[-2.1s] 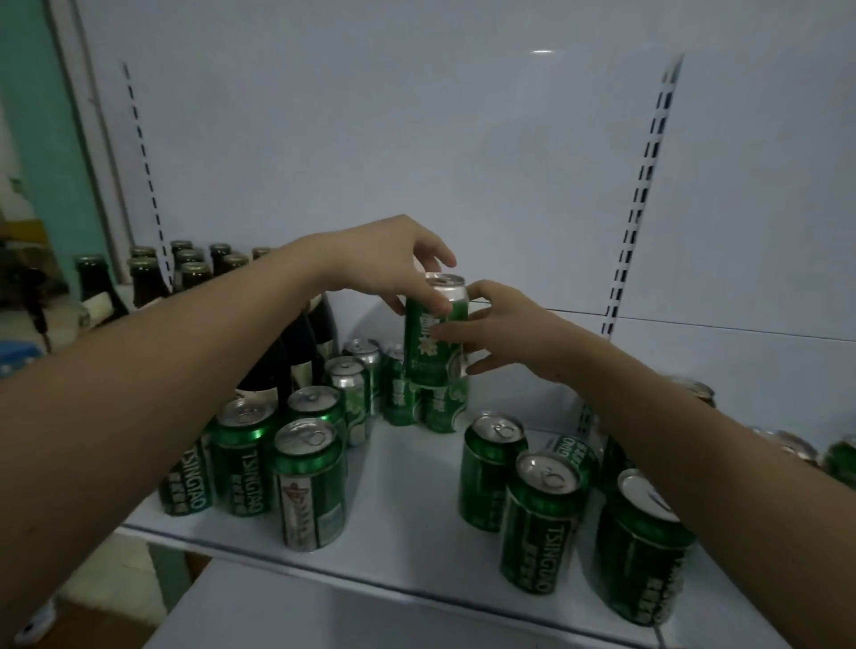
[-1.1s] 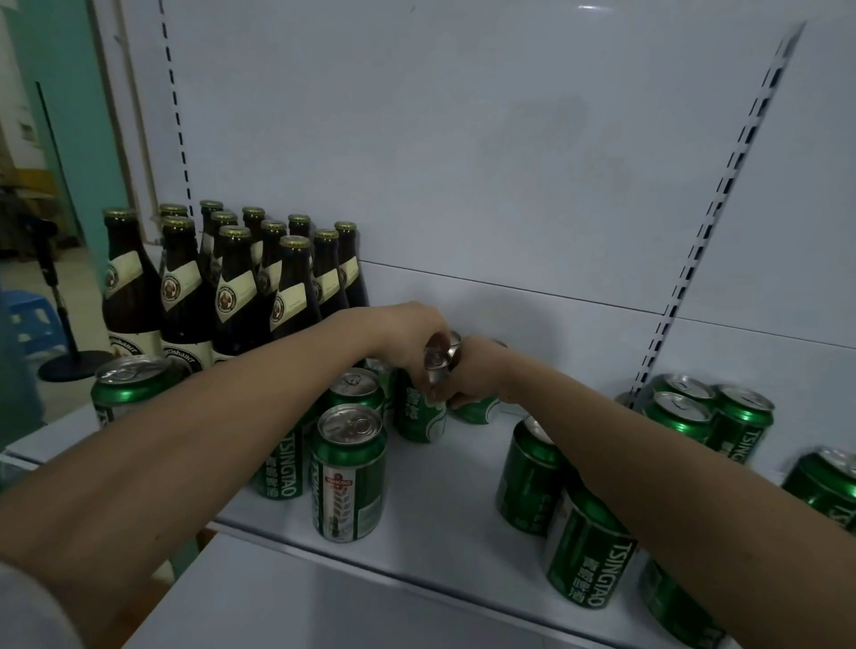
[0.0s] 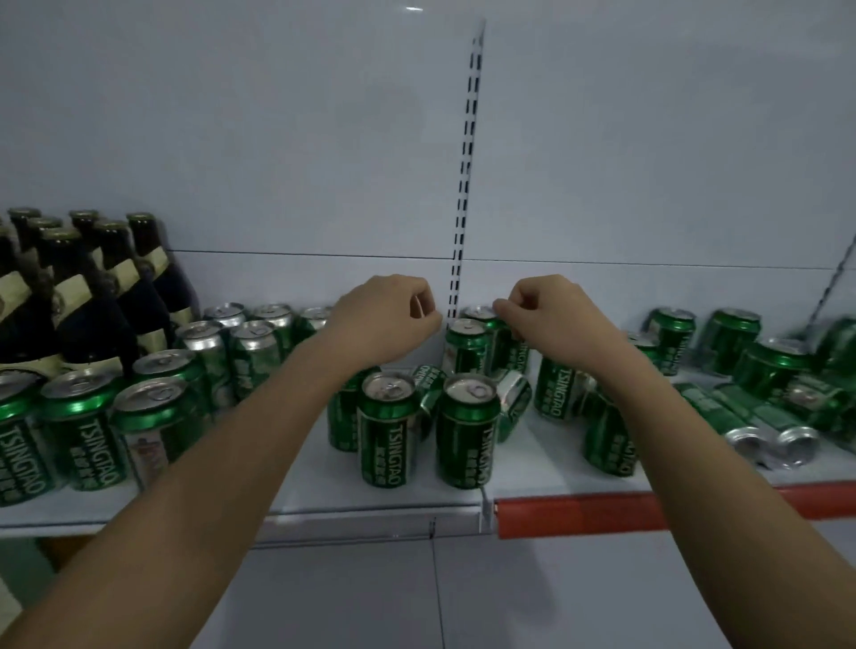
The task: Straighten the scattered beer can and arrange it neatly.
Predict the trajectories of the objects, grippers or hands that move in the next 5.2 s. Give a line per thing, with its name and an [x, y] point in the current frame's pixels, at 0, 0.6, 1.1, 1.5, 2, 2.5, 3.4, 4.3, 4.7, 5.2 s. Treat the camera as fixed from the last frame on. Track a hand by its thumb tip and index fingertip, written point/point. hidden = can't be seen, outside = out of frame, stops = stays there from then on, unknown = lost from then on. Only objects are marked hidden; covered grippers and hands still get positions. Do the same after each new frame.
green Sprite can: [770, 426] [770, 426] [778, 416] [794, 417] [851, 431] [843, 481] [504, 478] [288, 299] [309, 343] [303, 364]
left hand: [442, 311]/[433, 315] [779, 407]/[778, 409] [845, 470]/[808, 424] outside/[814, 428] outside/[804, 373] outside/[822, 416] [506, 461]/[481, 388] [282, 292]/[288, 254] [299, 336]/[297, 307] [301, 357]/[296, 319]
right hand: [497, 298]/[515, 324] [854, 369]/[853, 402] [790, 428]/[792, 409] [843, 430]/[821, 410] outside outside/[836, 469] [521, 496]/[498, 462] [276, 287]/[297, 277] [292, 335]/[322, 326] [293, 348]/[309, 340]

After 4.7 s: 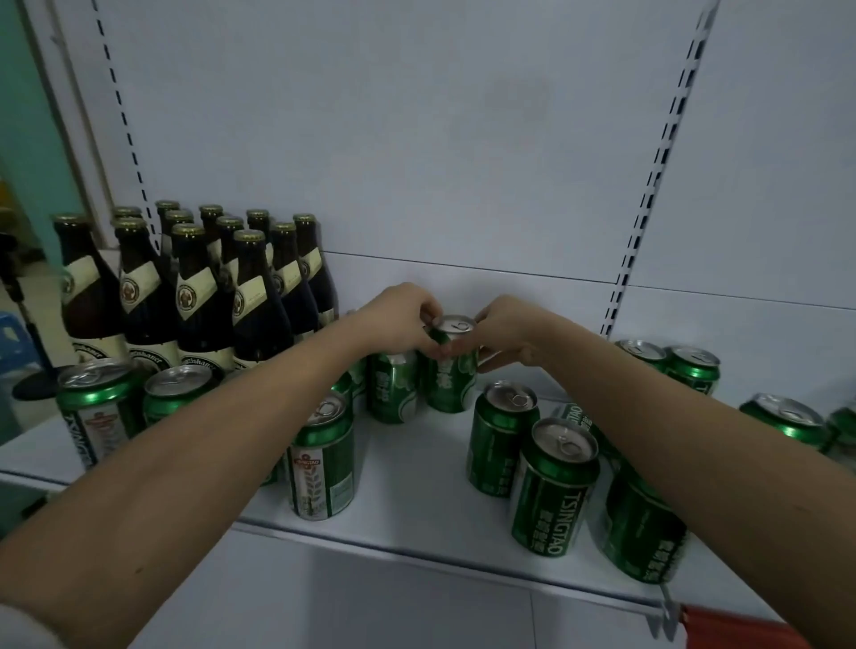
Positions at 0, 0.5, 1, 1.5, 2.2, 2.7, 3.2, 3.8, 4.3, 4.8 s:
green Sprite can: [452, 364] [443, 385] [452, 382] stops
left hand: [446, 356]/[442, 323] [444, 379]/[438, 334] [479, 326]/[472, 324] [588, 333]/[584, 339] [843, 355]/[828, 354] outside outside outside outside outside
right hand: [440, 355]/[465, 346] [438, 367]/[452, 360] [500, 301]/[520, 326] [686, 292]/[709, 330] outside outside outside outside outside outside

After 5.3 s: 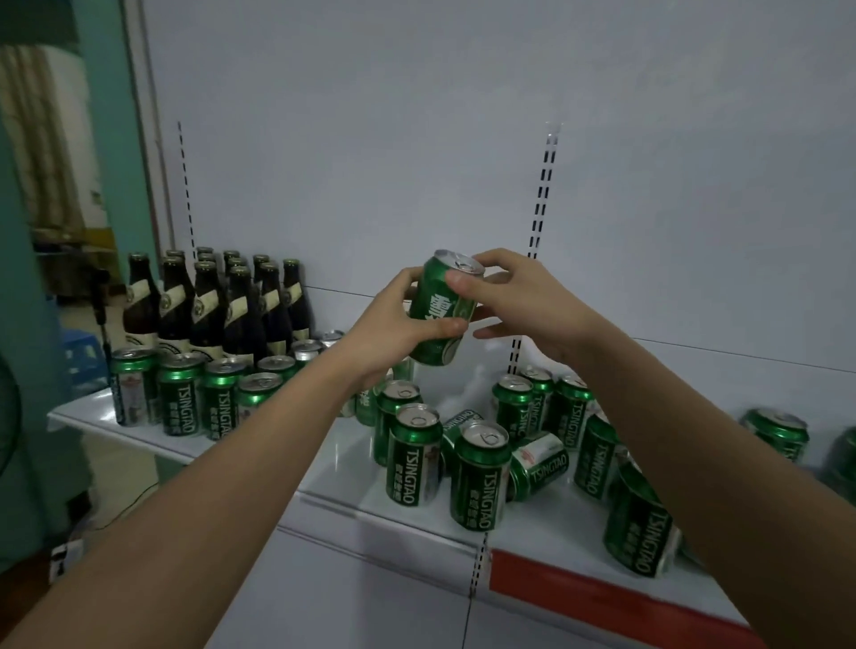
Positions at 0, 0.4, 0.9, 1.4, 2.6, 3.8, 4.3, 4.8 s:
green Sprite can: [443, 308] [443, 324] [430, 360] [427, 371] hidden [429, 374] stops
green Sprite can: [713, 533] [713, 533] [713, 533] [713, 533] [713, 533] [713, 533] [718, 533] [774, 525]
left hand: [464, 325]/[444, 276] [444, 321]/[438, 290] [425, 365]/[427, 329] [422, 380]/[425, 348] [483, 332]/[478, 345] [779, 628]/[757, 555] [774, 604]/[706, 504] [817, 561]/[729, 483]
right hand: [448, 273]/[456, 270] [437, 296]/[451, 298] [421, 341]/[442, 340] [418, 365]/[435, 363] [498, 329]/[512, 356] [757, 505]/[764, 534] [719, 526]/[708, 500] [805, 555]/[812, 527]

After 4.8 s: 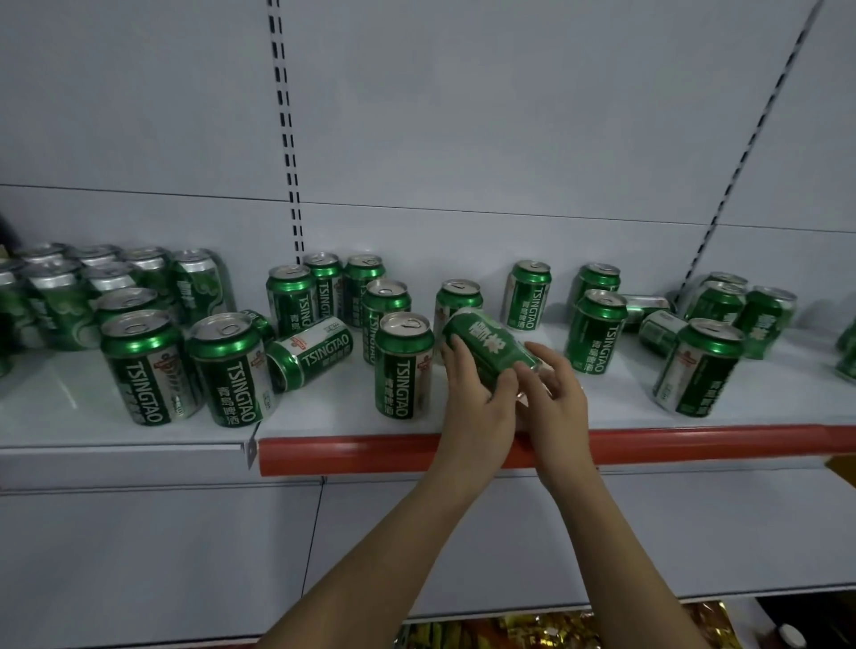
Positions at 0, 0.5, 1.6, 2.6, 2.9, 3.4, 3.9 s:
green Sprite can: [492, 349] [536, 349] [173, 195] [105, 262] [109, 270] [69, 270] [3, 270]
green Tsingtao beer can: [150, 368] [150, 368] [150, 368] [150, 368] [150, 368] [150, 368] [129, 368]
green Tsingtao beer can: [128, 306] [128, 306] [128, 306] [128, 306] [128, 306] [128, 306] [92, 380]
left hand: [514, 368]/[464, 324] [545, 349]/[503, 286] [222, 182]/[214, 156] [166, 288]/[167, 273] [171, 292]/[169, 277] [138, 292]/[171, 277] [165, 377]/[171, 327]
right hand: [515, 367]/[521, 344] [552, 376]/[560, 350] [219, 213]/[246, 186] [178, 301]/[177, 292] [185, 305]/[179, 302] [155, 266]/[178, 275] [184, 372]/[209, 337]

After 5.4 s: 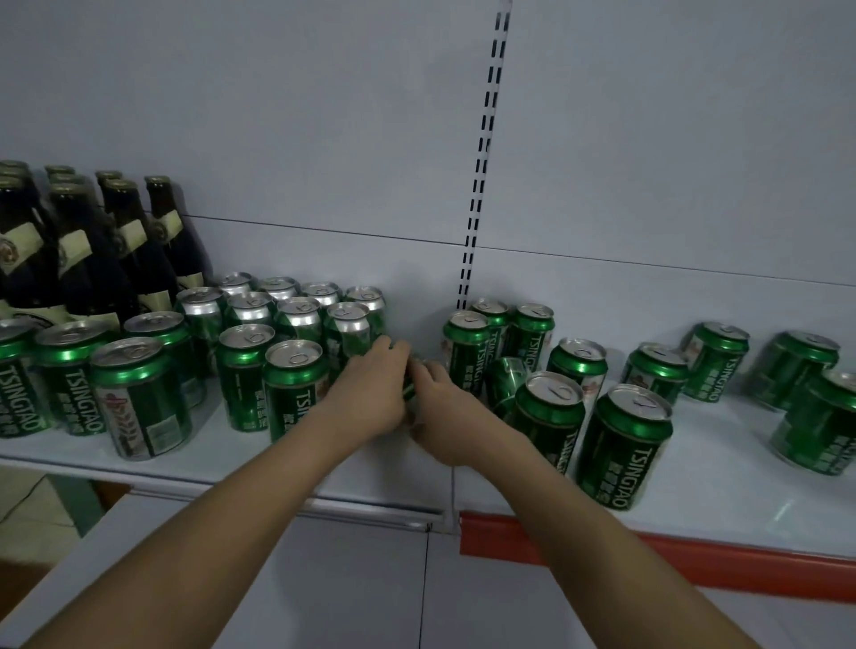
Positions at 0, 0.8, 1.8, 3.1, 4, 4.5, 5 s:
green Sprite can: hidden hidden outside outside outside outside [785, 312]
left hand: [406, 407]/[404, 370] [431, 389]/[433, 366] [767, 324]/[747, 329] outside outside outside outside/[706, 242]
right hand: [416, 424]/[406, 346] [453, 352]/[451, 359] [828, 327]/[832, 363] outside outside outside [819, 240]/[755, 233]

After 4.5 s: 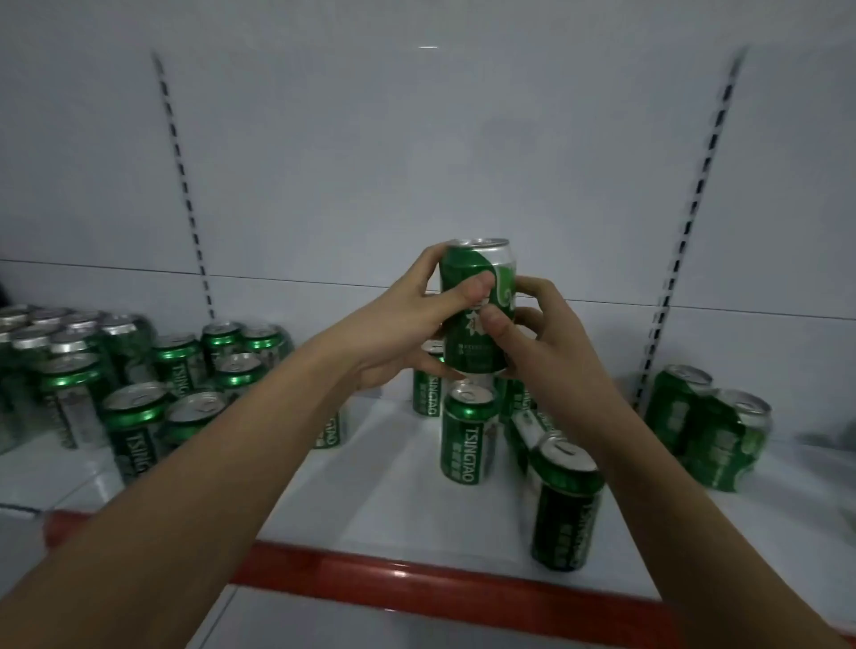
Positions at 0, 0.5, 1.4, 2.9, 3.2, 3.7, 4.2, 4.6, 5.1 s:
green Sprite can: [477, 305] [52, 314] [115, 282] [156, 351] [156, 351] [156, 351] hidden hidden hidden
left hand: [489, 285]/[479, 257] [36, 306]/[81, 261] [92, 280]/[110, 271] [111, 285]/[116, 295] [98, 285]/[103, 294] [211, 350]/[212, 358] [452, 467]/[455, 478] [593, 384]/[598, 393] [727, 413]/[720, 383]
right hand: [482, 306]/[493, 280] [18, 254]/[75, 252] [84, 259]/[122, 264] [124, 274]/[142, 300] [129, 273]/[148, 303] [265, 350]/[277, 398] [540, 482]/[547, 550] [665, 443]/[671, 491] [750, 423]/[784, 421]

